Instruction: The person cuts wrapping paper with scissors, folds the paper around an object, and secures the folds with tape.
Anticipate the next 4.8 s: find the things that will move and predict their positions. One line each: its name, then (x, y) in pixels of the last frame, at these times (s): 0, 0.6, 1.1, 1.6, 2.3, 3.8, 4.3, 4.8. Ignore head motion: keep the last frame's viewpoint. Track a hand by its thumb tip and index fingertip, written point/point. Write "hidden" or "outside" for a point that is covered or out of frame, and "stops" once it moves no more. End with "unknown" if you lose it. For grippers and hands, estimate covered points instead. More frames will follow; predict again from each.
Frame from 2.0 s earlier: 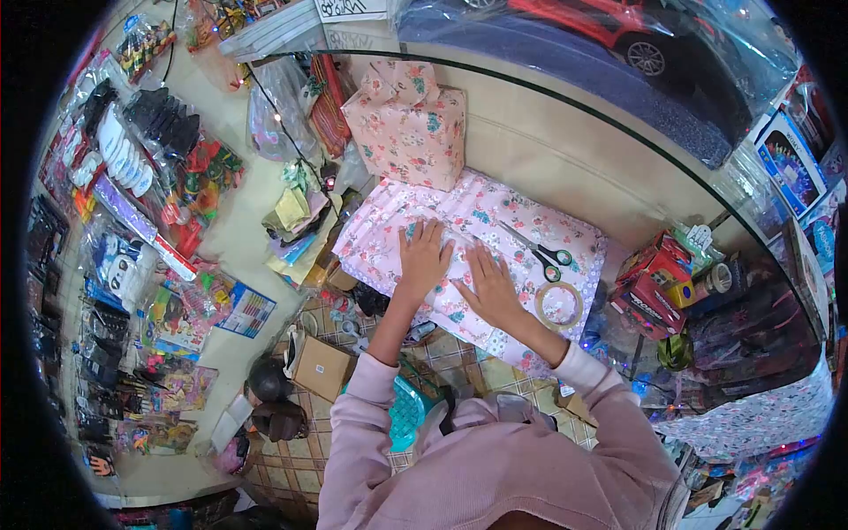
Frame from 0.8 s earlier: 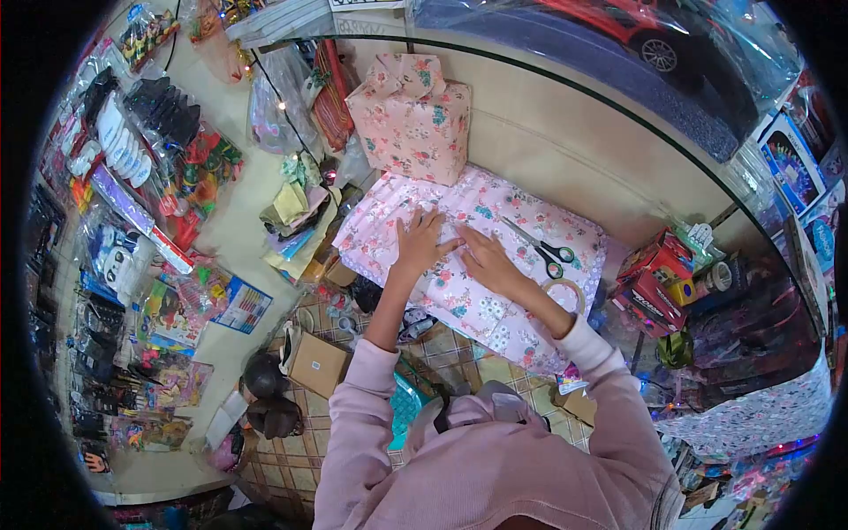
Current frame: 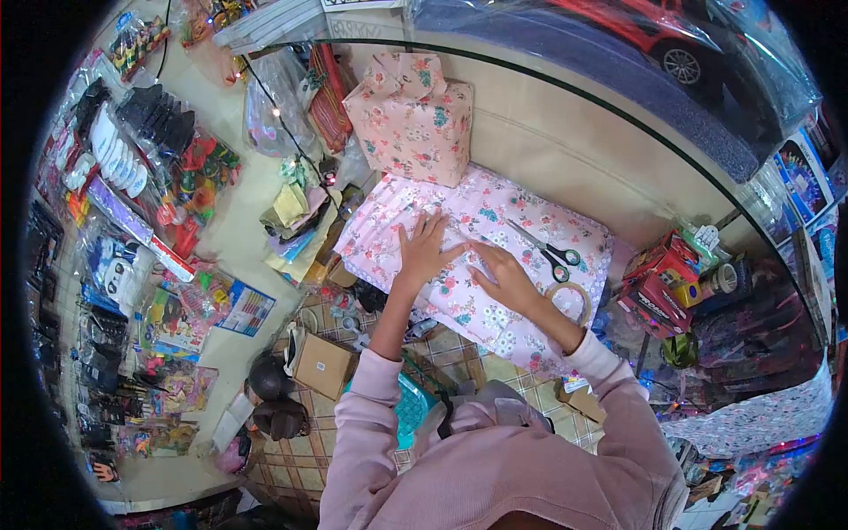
right hand: (474, 272)/(474, 241) (470, 272)/(469, 229) (473, 271)/(474, 226) (464, 266)/(463, 211) (470, 269)/(473, 222) (503, 300)/(507, 271) (519, 296)/(521, 275) (517, 295)/(519, 274)

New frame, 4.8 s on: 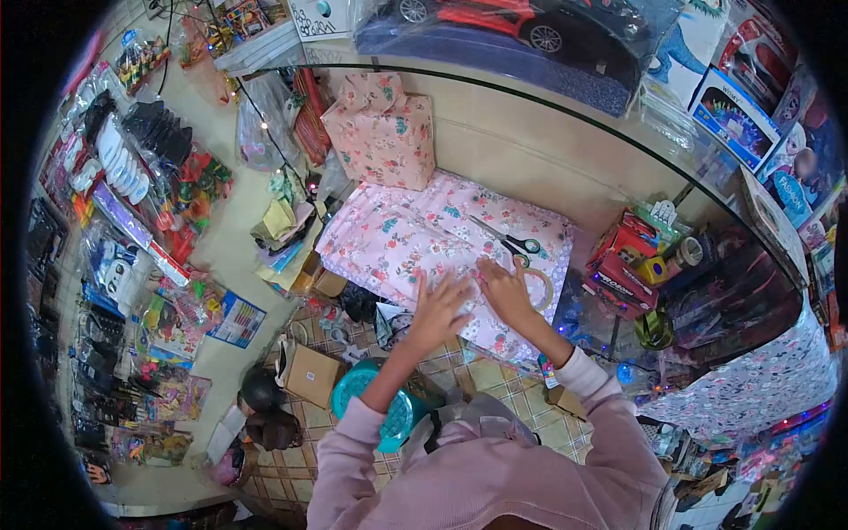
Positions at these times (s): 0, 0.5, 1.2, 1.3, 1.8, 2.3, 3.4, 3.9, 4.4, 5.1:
folded pink floral wrapping paper: (417, 254) (419, 257) (411, 260) (412, 259) (410, 258) (405, 258) (398, 258) (401, 255) (391, 245) (390, 255)
left hand: (469, 313)/(474, 289) (462, 326)/(465, 310) (443, 329)/(453, 312) (443, 328)/(452, 311) (438, 330)/(442, 314) (436, 329)/(440, 316) (433, 334)/(435, 321) (450, 324)/(450, 315) (399, 308)/(402, 303) (385, 281)/(354, 272)
right hand: (479, 282)/(481, 263) (482, 281)/(482, 261) (479, 279)/(481, 259) (481, 280)/(481, 261) (465, 328)/(450, 315) (477, 306)/(465, 300) (471, 304)/(466, 301) (461, 296)/(459, 278) (426, 310)/(417, 253) (425, 324)/(414, 290)

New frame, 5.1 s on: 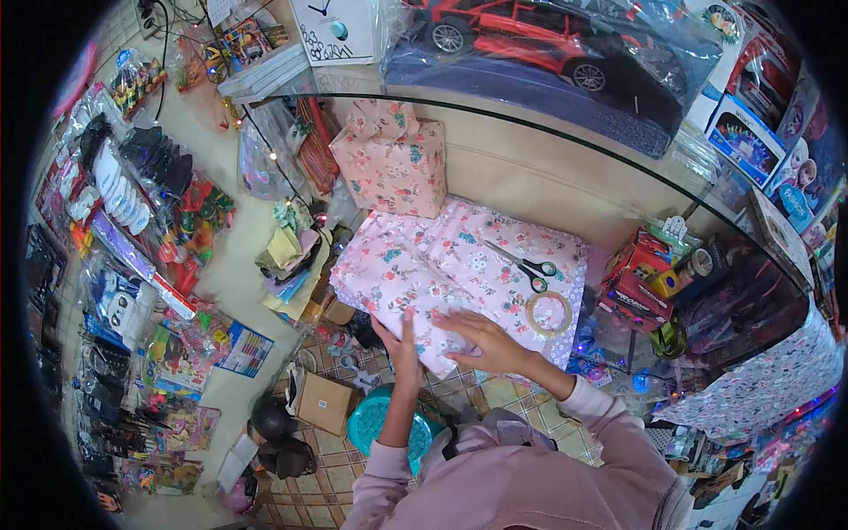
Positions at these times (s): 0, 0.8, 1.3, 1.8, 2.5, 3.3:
folded pink floral wrapping paper: (413, 289) (415, 295) (416, 301) (428, 298) (448, 283) (427, 300)
left hand: (408, 314)/(374, 306) (397, 330)/(373, 303) (399, 331)/(375, 302) (426, 340)/(419, 325) (452, 341)/(438, 318) (476, 419)/(475, 406)
right hand: (453, 356)/(440, 324) (463, 314)/(457, 315) (465, 313)/(460, 318) (476, 289)/(471, 282) (515, 309)/(513, 294) (479, 406)/(465, 395)

